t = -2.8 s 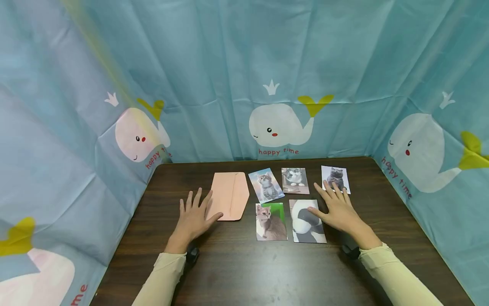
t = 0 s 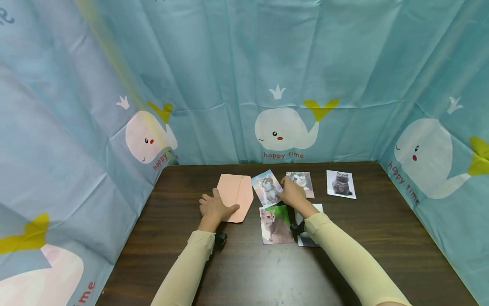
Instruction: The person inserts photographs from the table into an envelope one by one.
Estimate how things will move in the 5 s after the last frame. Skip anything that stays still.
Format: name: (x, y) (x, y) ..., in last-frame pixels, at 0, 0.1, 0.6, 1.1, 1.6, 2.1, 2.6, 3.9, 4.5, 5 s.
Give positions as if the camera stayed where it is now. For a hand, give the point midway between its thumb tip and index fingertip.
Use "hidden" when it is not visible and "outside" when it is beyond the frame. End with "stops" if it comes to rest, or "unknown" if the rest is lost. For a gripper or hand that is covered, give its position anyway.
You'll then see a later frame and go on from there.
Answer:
kitten photo with blue background: (267, 188) (267, 188) (267, 182) (260, 183) (254, 185) (247, 185) (245, 185) stops
right hand: (275, 190) (275, 189) (275, 185) (268, 187) (260, 189) (252, 191) (245, 191) (238, 192) (255, 190) (282, 187)

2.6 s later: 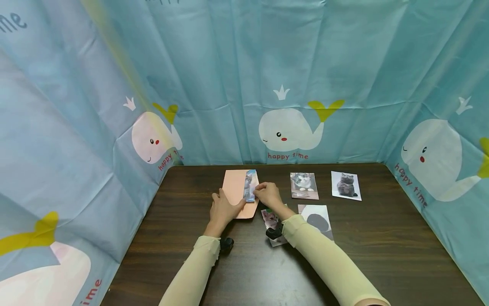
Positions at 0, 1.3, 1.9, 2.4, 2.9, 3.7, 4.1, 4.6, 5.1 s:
gray and white kitten photo: (304, 185) (304, 185) (304, 185) (304, 185) (304, 185) (303, 185) (301, 185) (292, 185) (279, 181)
right hand: (249, 192) (242, 192) (258, 191) (285, 188) (306, 189) (306, 197) (307, 192) (301, 189) (287, 184)

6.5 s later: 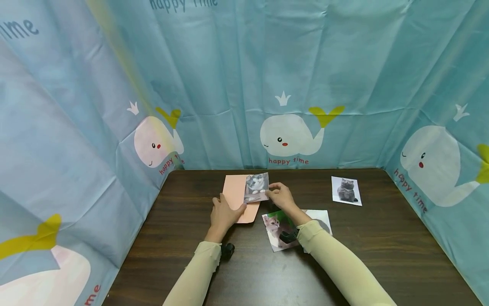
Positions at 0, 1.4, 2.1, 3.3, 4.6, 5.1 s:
gray and white kitten photo: (257, 188) (249, 188) stops
right hand: (263, 191) (248, 193) (244, 193) (244, 192) (275, 190) (291, 189)

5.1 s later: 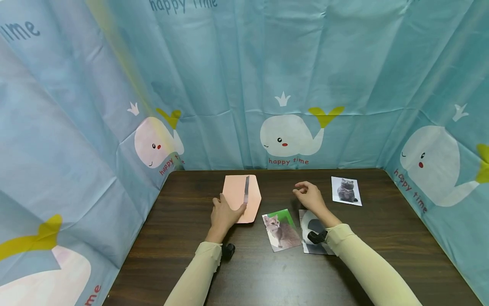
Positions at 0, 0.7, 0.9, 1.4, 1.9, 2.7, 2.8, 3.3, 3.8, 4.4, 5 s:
dark gray cat photo with white background: (346, 190) (346, 190) (346, 190) (345, 190) (345, 190) (344, 191) (343, 190) (328, 190) (308, 186) (286, 183) (263, 186)
right hand: (291, 189) (320, 190) (328, 190) (346, 192) (351, 199) (350, 200) (350, 199) (339, 195) (317, 191) (294, 188) (272, 191)

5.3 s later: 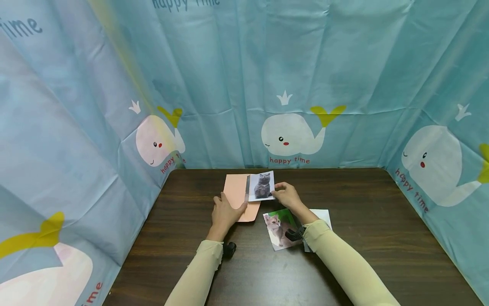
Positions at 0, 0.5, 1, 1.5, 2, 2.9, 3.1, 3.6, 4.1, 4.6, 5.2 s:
dark gray cat photo with white background: (261, 186) (258, 187) (253, 188) (251, 188) stops
right hand: (269, 191) (264, 192) (259, 192) (254, 192) (248, 192) (243, 192) (242, 192) (244, 192) (257, 195) (274, 199) (298, 206)

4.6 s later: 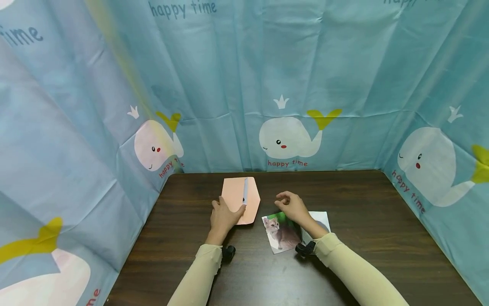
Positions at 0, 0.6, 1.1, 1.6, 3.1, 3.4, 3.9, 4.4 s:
right hand: (272, 202) (296, 208) (312, 218) (321, 231) (320, 242) (320, 243) (321, 242) (328, 234)

